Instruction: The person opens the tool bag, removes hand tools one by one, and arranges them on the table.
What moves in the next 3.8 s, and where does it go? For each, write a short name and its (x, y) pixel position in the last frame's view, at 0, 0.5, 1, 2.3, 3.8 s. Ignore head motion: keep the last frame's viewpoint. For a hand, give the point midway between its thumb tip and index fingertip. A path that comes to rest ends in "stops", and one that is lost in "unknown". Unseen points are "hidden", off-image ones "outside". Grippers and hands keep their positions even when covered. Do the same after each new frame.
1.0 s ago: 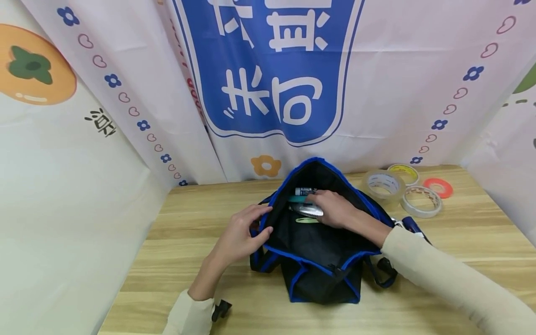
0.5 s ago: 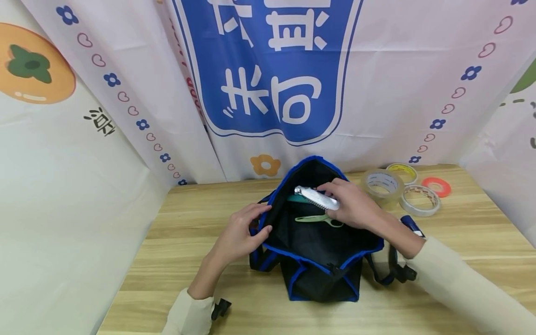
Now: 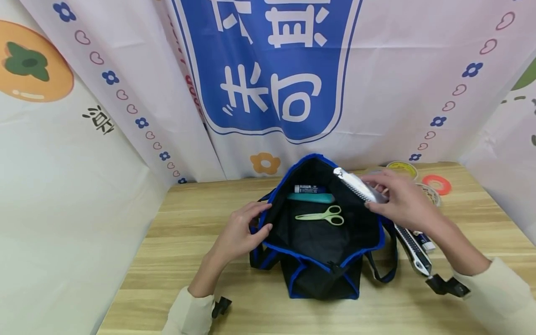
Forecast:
large silver utility knife: (363, 191) (409, 200) (437, 217) (442, 245) (440, 244)
right hand: (355, 193) (399, 204) (429, 219) (431, 244) (361, 192)

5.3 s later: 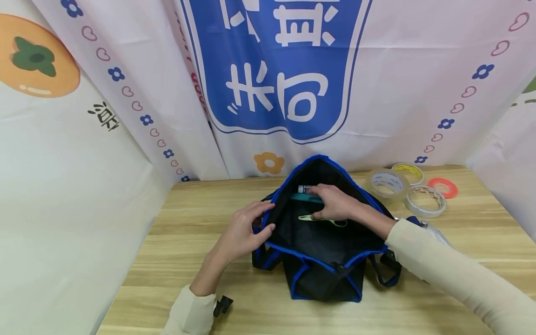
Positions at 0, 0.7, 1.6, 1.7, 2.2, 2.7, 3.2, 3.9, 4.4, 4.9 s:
light green scissors: (322, 220) (321, 221) (336, 202) (345, 200) (400, 196) (451, 202) (473, 204) (479, 212) (478, 212) (494, 219)
right hand: (301, 205) (303, 220) (315, 195) (323, 194) (374, 187) (425, 191) (449, 198) (457, 205) (453, 205) (422, 192)

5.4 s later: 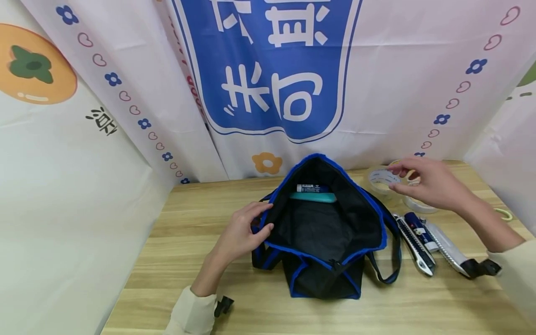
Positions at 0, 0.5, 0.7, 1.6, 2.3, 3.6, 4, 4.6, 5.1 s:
teal utility knife: (313, 197) (313, 197) (313, 197) (313, 197) (308, 197) (310, 213) (315, 208) (352, 198) (402, 200)
right hand: (381, 180) (342, 178) (330, 181) (297, 200) (295, 202) (298, 211) (301, 206) (337, 194) (386, 196)

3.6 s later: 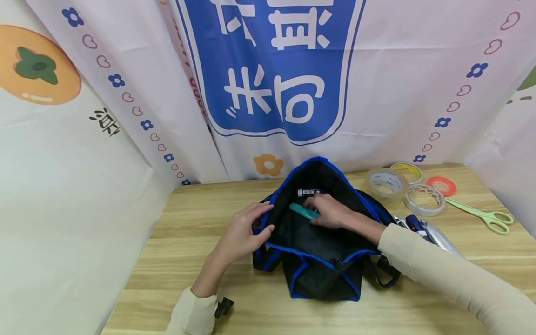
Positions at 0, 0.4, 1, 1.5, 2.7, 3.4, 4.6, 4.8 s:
teal utility knife: (312, 215) (317, 210) (354, 199) (404, 201) (459, 236) (461, 242) hidden hidden
right hand: (299, 213) (303, 208) (339, 196) (387, 198) (446, 231) (445, 230) (354, 190) (339, 191)

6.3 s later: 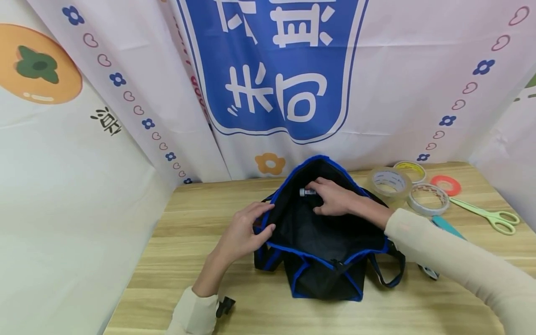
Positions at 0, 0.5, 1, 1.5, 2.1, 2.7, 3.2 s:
blue and white glue stick: (311, 192) (311, 206) (311, 210) (313, 211) (330, 198) (386, 200) hidden
right hand: (302, 199) (302, 205) (302, 209) (302, 211) (320, 199) (376, 201) unknown

